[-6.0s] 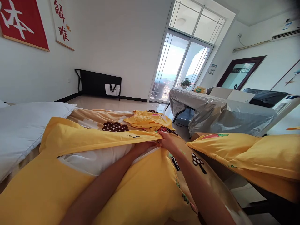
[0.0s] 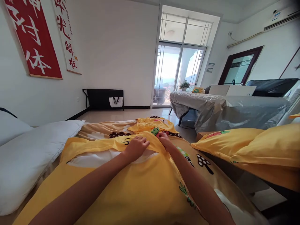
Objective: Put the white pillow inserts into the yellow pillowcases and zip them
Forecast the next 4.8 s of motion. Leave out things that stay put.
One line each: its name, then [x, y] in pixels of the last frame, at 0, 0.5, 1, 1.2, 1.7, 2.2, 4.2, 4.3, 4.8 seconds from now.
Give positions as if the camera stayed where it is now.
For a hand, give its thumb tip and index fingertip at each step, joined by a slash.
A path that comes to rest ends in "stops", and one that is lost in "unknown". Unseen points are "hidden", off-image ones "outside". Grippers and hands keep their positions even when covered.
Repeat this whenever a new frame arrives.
yellow pillowcase: [115, 184] [117, 180] [133, 160] [128, 164] [120, 148] [120, 152] [95, 168] [89, 161] [83, 154]
white pillow insert: [96, 160] [113, 175] [118, 173] [112, 167] [105, 177] [108, 182] [90, 222] [84, 202] [74, 195]
left hand: [145, 148]/[148, 147] [151, 155]/[143, 156] [168, 95]/[162, 98] [161, 86]/[157, 90] [155, 67]/[148, 71] [164, 78]/[153, 81] unknown
right hand: [154, 138]/[156, 138] [159, 115]/[165, 118] [169, 93]/[170, 97] [160, 125]/[160, 128] [161, 123]/[160, 122] [178, 135]/[175, 140] [168, 119]/[179, 128] [178, 112]/[187, 123] [171, 108]/[174, 115]

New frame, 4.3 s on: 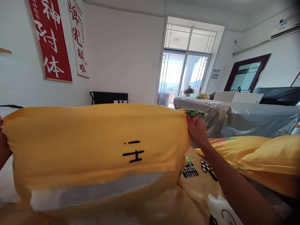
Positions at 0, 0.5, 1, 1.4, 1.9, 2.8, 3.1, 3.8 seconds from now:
yellow pillowcase: [98, 156] [93, 150] [108, 153] [117, 158] [124, 157] [110, 173] [110, 170] [105, 170]
white pillow insert: [94, 193] [84, 186] [99, 172] [113, 177] [117, 169] [97, 148] [107, 143] [104, 144]
right hand: [181, 116]/[189, 126] [175, 112]/[178, 119] [158, 109]/[160, 111] [163, 129]/[160, 126] [164, 149]/[161, 149] [161, 177]/[158, 172] [162, 180]/[167, 182] [172, 189]/[176, 191]

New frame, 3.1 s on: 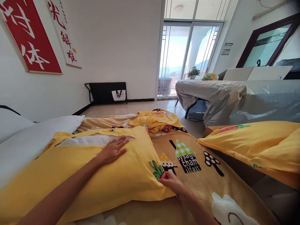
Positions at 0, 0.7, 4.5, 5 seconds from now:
yellow pillowcase: [96, 172] [91, 172] [85, 173] [80, 177]
left hand: [126, 149]/[129, 141] [118, 149]/[122, 141] unknown
right hand: [158, 178]/[163, 179] [169, 188]/[173, 189] [163, 172]/[167, 180] [152, 161]/[159, 167]

